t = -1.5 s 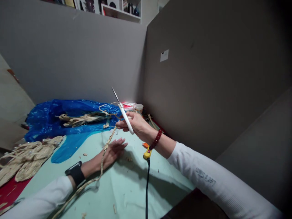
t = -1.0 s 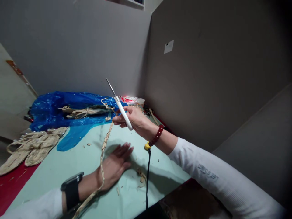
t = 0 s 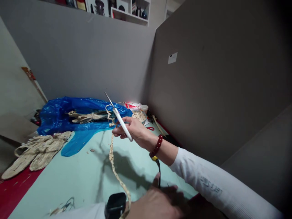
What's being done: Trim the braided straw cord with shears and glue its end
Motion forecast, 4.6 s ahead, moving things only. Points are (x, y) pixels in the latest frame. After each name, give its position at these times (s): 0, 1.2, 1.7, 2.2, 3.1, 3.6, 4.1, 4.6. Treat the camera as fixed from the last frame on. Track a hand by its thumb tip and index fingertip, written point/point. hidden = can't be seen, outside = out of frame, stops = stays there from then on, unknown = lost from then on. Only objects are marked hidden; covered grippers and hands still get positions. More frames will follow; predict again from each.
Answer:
white-handled shears: (119, 118) (108, 118) (111, 119) (114, 121) (145, 116) (136, 123) (133, 128) (123, 135)
braided straw cord: (111, 152) (93, 153) (96, 155) (97, 153) (107, 128) (116, 140) (120, 142) (117, 143)
left hand: outside/(196, 208) (105, 168)/(108, 152) (117, 188)/(122, 188) (135, 167)/(140, 168) (63, 102)/(64, 100) (94, 126)/(95, 124) (119, 145)/(116, 155) (117, 143)/(115, 143)
right hand: (108, 131)/(118, 123) (96, 130)/(107, 123) (99, 132)/(110, 125) (100, 132)/(109, 126) (135, 120)/(138, 119) (126, 128)/(132, 124) (122, 134)/(128, 130) (116, 145)/(122, 134)

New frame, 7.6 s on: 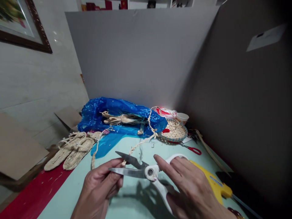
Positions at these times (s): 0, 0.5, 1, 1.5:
white-handled shears: (152, 173) (159, 170) stops
right hand: (173, 186)/(155, 160) (178, 172)/(162, 153) (173, 170)/(161, 156) (179, 176)/(161, 158)

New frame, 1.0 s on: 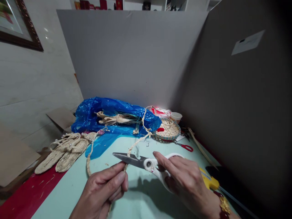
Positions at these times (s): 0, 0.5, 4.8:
white-handled shears: (150, 165) (151, 166) (144, 172)
left hand: (131, 171)/(130, 177) (127, 175)/(126, 185) unknown
right hand: (165, 167)/(154, 154) (171, 173)/(154, 156) (165, 188)/(145, 164)

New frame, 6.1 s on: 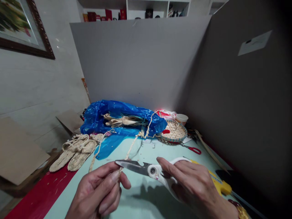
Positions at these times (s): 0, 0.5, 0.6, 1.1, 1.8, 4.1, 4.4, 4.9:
white-handled shears: (155, 171) (158, 168) (158, 169) (158, 172) (166, 163) (172, 163) (164, 163) (149, 178)
braided straw cord: hidden (121, 162) (122, 163) (123, 165) (150, 185) (153, 180) (144, 176) (130, 164)
right hand: (173, 174)/(158, 161) (180, 179)/(158, 159) (179, 178)/(158, 158) (174, 170)/(160, 160) (153, 171)/(159, 160) (160, 181)/(160, 162) (153, 177)/(155, 165) (168, 192)/(157, 176)

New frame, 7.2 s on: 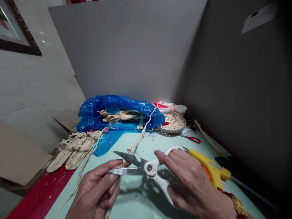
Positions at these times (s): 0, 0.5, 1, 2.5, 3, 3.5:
right hand: (174, 182)/(155, 159) (175, 175)/(158, 156) (172, 167)/(160, 157) (174, 175)/(158, 152) (174, 170)/(160, 154) (172, 167)/(160, 156)

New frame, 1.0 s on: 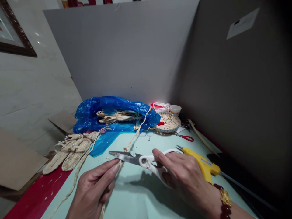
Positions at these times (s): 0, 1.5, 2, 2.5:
right hand: (164, 164)/(152, 154) (166, 171)/(151, 150) (166, 166)/(152, 152) (164, 164)/(152, 153)

